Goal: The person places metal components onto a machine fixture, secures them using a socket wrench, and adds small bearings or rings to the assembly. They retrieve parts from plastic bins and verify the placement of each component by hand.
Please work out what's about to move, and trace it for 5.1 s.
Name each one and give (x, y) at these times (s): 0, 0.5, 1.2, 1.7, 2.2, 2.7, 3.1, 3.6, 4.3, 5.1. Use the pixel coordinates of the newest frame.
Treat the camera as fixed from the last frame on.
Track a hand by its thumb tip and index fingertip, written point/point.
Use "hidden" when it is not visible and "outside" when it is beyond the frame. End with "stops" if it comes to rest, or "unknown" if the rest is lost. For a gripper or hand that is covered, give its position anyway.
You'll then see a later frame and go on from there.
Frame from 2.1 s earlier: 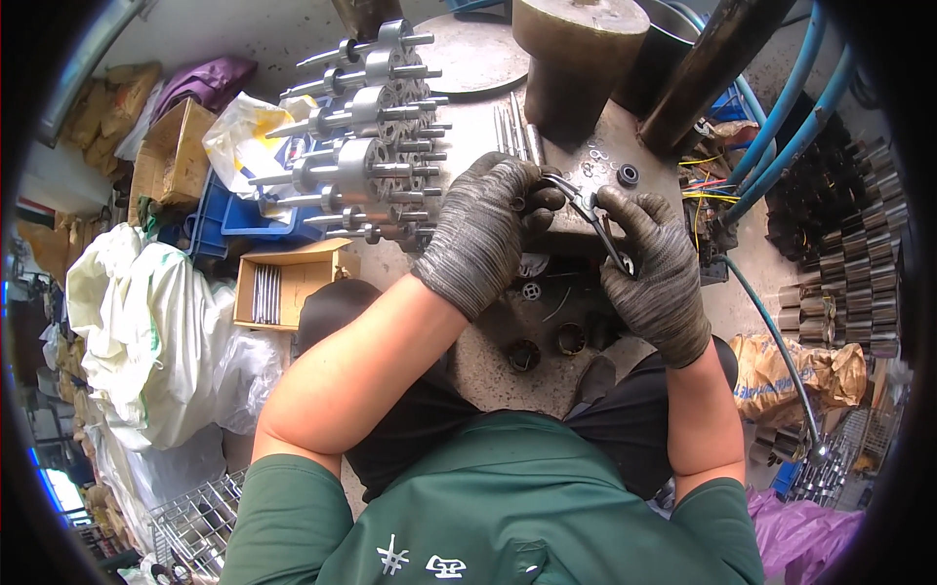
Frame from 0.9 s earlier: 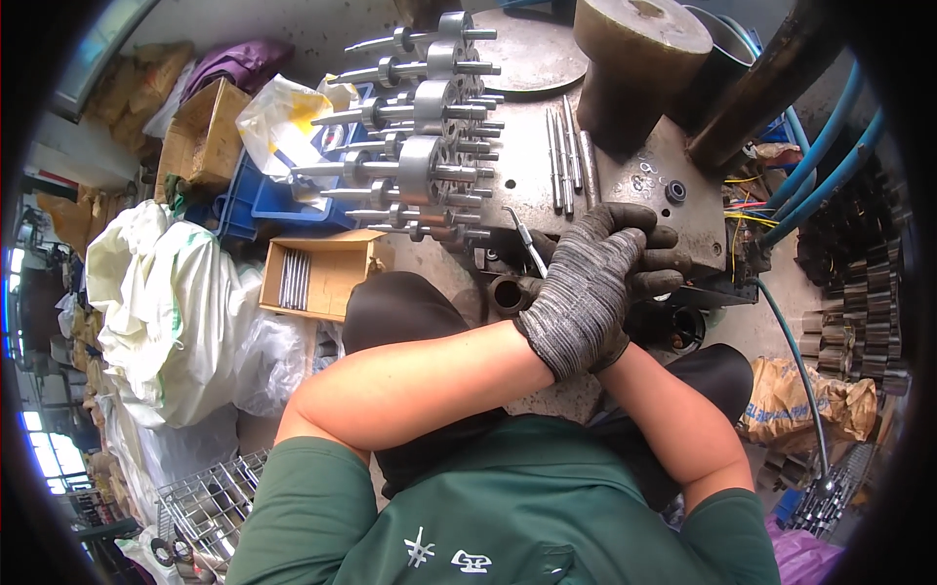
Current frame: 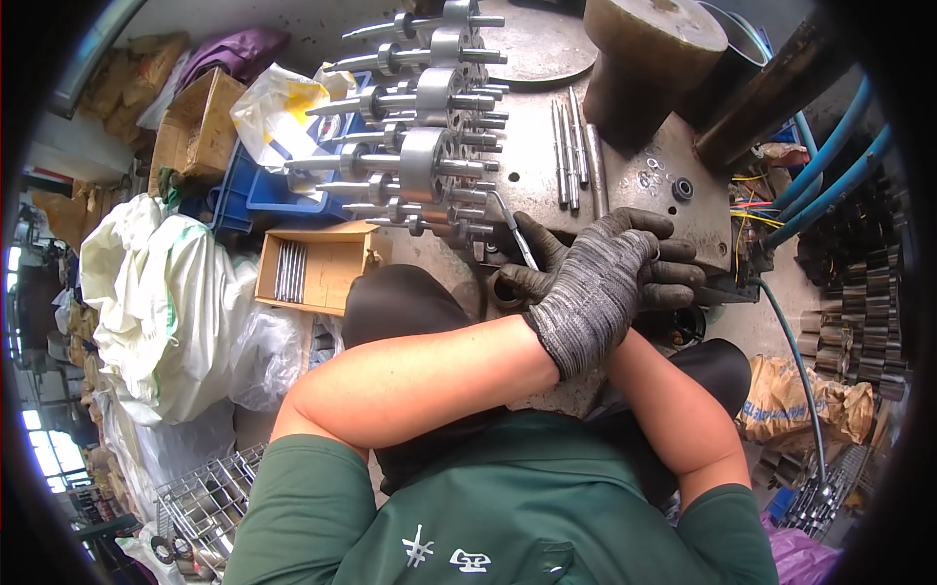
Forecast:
bent-tip snap ring pliers: (524, 249) (548, 218) (720, 233) (717, 240) (726, 235) (729, 236) (701, 230) (651, 232) (651, 213) (547, 139)
bunch of small snap rings: hidden hidden hidden hidden hidden hidden hidden (570, 200) (580, 220) (593, 285)
left hand: (639, 222)/(659, 217) (638, 219)/(647, 208) (639, 206)/(633, 208) (658, 251)/(651, 251) (660, 254)/(656, 252) (648, 248)/(653, 245) (654, 244)/(651, 238) (585, 165)/(587, 165) (591, 190)/(594, 191) (603, 256)/(619, 262)
right hand: (507, 273)/(512, 223) (553, 266)/(543, 234) (691, 277)/(688, 225) (675, 274)/(680, 244) (689, 271)/(685, 246) (691, 267)/(681, 216) (673, 256)/(666, 215) (661, 280)/(674, 214) (667, 260)/(667, 197) (538, 179)/(535, 118)

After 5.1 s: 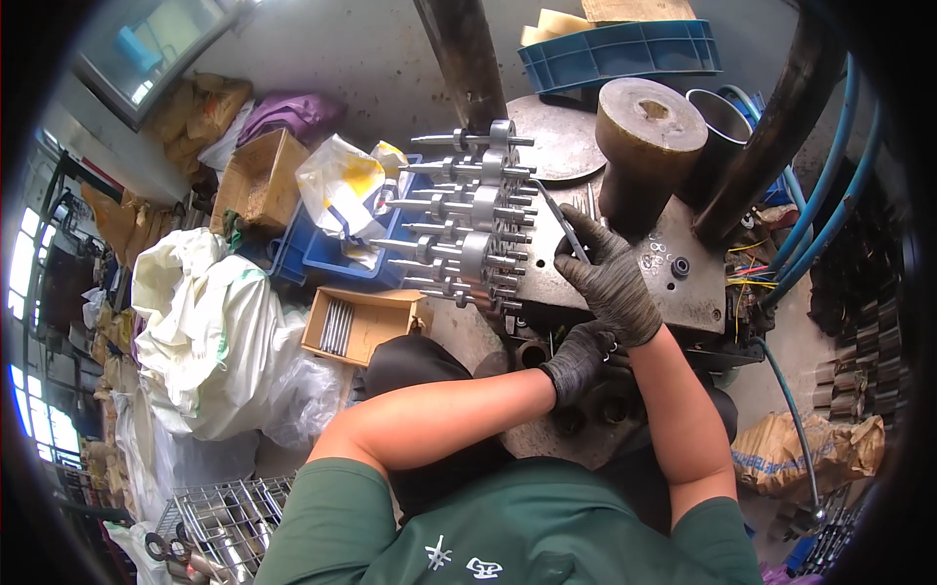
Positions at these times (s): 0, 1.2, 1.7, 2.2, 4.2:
bent-tip snap ring pliers: (568, 233) (551, 232) (658, 233) (640, 292) (545, 248)
left hand: (616, 327)/(629, 333) (629, 340)/(640, 329) (616, 284)/(617, 279) (583, 254)/(581, 256) (606, 373)/(614, 368)
right hand: (560, 265)/(560, 215) (544, 260)/(531, 223) (639, 277)/(647, 214) (664, 325)/(653, 277) (536, 275)/(542, 222)

